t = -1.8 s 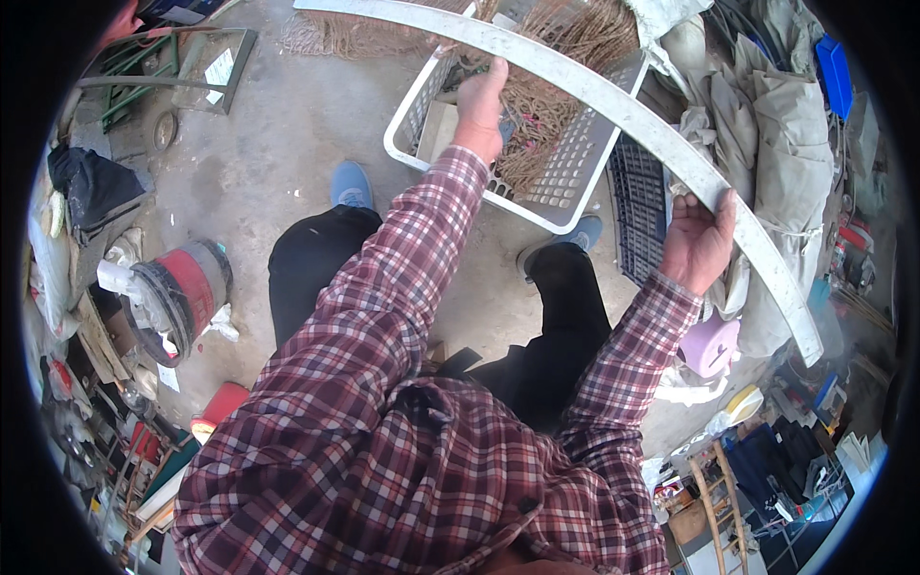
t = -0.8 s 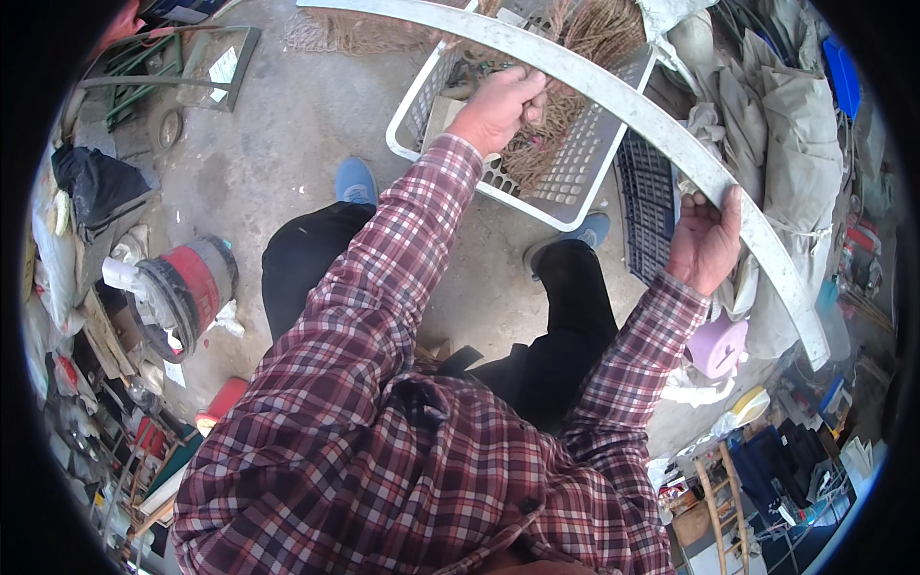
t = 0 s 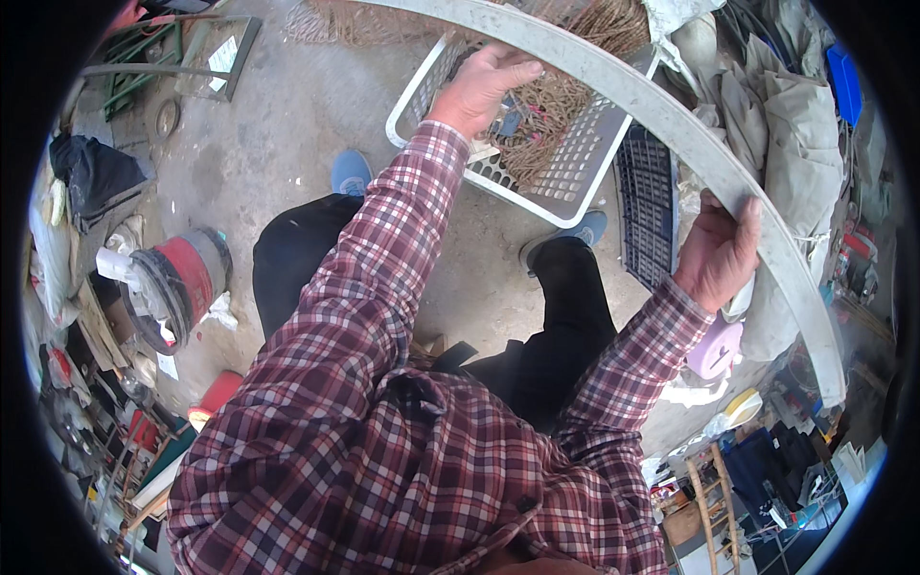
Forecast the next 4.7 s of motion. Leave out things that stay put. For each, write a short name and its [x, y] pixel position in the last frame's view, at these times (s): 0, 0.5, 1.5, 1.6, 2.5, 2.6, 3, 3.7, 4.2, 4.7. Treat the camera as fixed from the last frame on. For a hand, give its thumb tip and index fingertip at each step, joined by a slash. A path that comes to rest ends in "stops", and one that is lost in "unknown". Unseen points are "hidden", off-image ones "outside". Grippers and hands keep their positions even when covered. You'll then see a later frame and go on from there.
long white rail with brown string curtain: [632, 92] [631, 98] [729, 101] [730, 106] [632, 104] [605, 65] [306, 49] [255, 133] [263, 107] [284, 110]
left hand: [546, 68]/[533, 49] [544, 70]/[556, 69] [479, 9]/[453, 23] [474, 1]/[453, 27] [576, 13]/[575, 15] outside [182, 160]/[288, 122] [236, 383]/[221, 332] [228, 413]/[204, 372] [228, 369]/[212, 330]
right hand: [757, 208]/[752, 190] [750, 208]/[745, 191] [741, 122]/[756, 107] [730, 119]/[747, 101] [652, 179]/[673, 145] [603, 110]/[625, 85] [326, 64]/[315, 47] [333, 59]/[348, 59] [361, 1]/[364, 7] [432, 38]/[426, 35]

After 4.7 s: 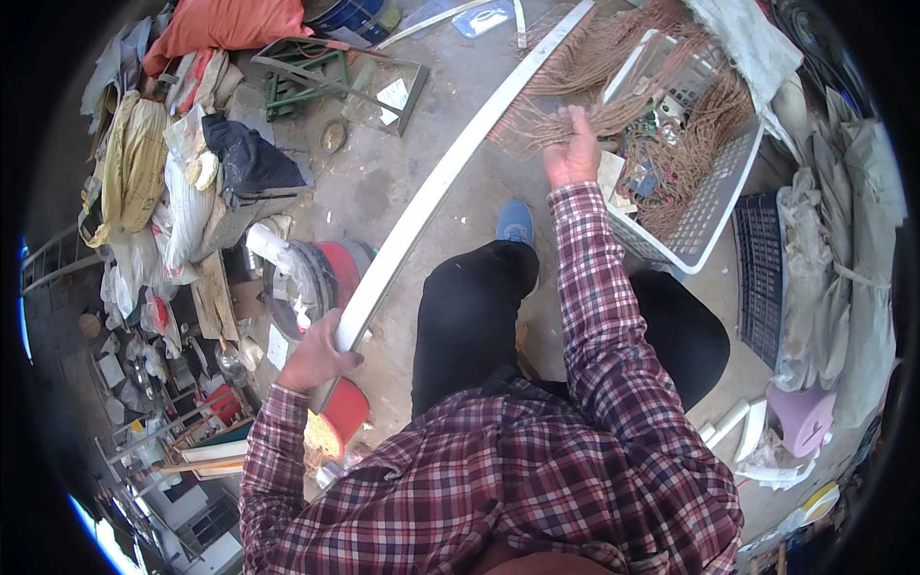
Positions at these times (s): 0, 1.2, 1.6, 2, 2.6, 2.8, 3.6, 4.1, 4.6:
long white rail with brown string curtain: [460, 152] [456, 156] [457, 151] [466, 146] [471, 150] [471, 154] [455, 149] [387, 98] outside
left hand: [360, 359]/[353, 323] [350, 379]/[348, 339] [346, 378]/[342, 338] [352, 378]/[345, 338] [356, 390]/[342, 366] [358, 385]/[344, 360] [342, 362]/[338, 328] [198, 293]/[192, 261] unknown
right hand: [579, 109]/[574, 106] [502, 116]/[497, 119] [503, 119]/[502, 123] [520, 87]/[522, 95] [521, 104]/[527, 102] [524, 108]/[530, 109] [487, 130]/[486, 131] [390, 133]/[396, 69] unknown

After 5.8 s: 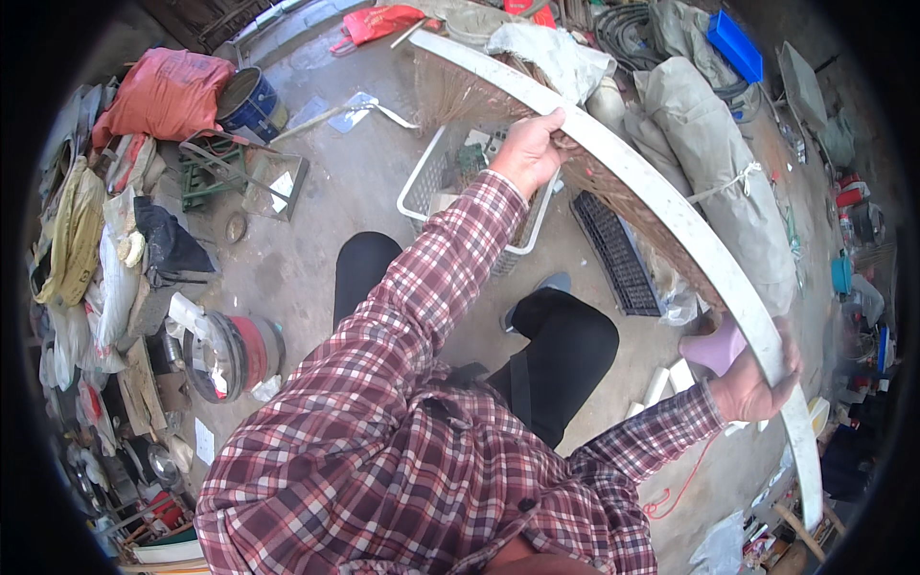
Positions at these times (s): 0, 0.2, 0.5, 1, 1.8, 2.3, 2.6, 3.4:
long white rail with brown string curtain: [630, 167] [650, 152] [735, 168] [615, 218] [629, 256] [592, 231] [567, 216] [573, 179]
left hand: [565, 110]/[570, 111] [601, 97]/[607, 97] [729, 157]/[716, 141] [615, 219]/[614, 220] [641, 270]/[639, 279] [464, 203]/[466, 211] [454, 172]/[452, 175] [502, 142]/[501, 153]
right hand: [796, 376]/[796, 371] [776, 381]/[782, 367] [768, 379]/[773, 363] [685, 345]/[677, 336] [698, 305]/[695, 306] [565, 219]/[579, 203] [513, 223]/[529, 195] [534, 188]/[546, 159]

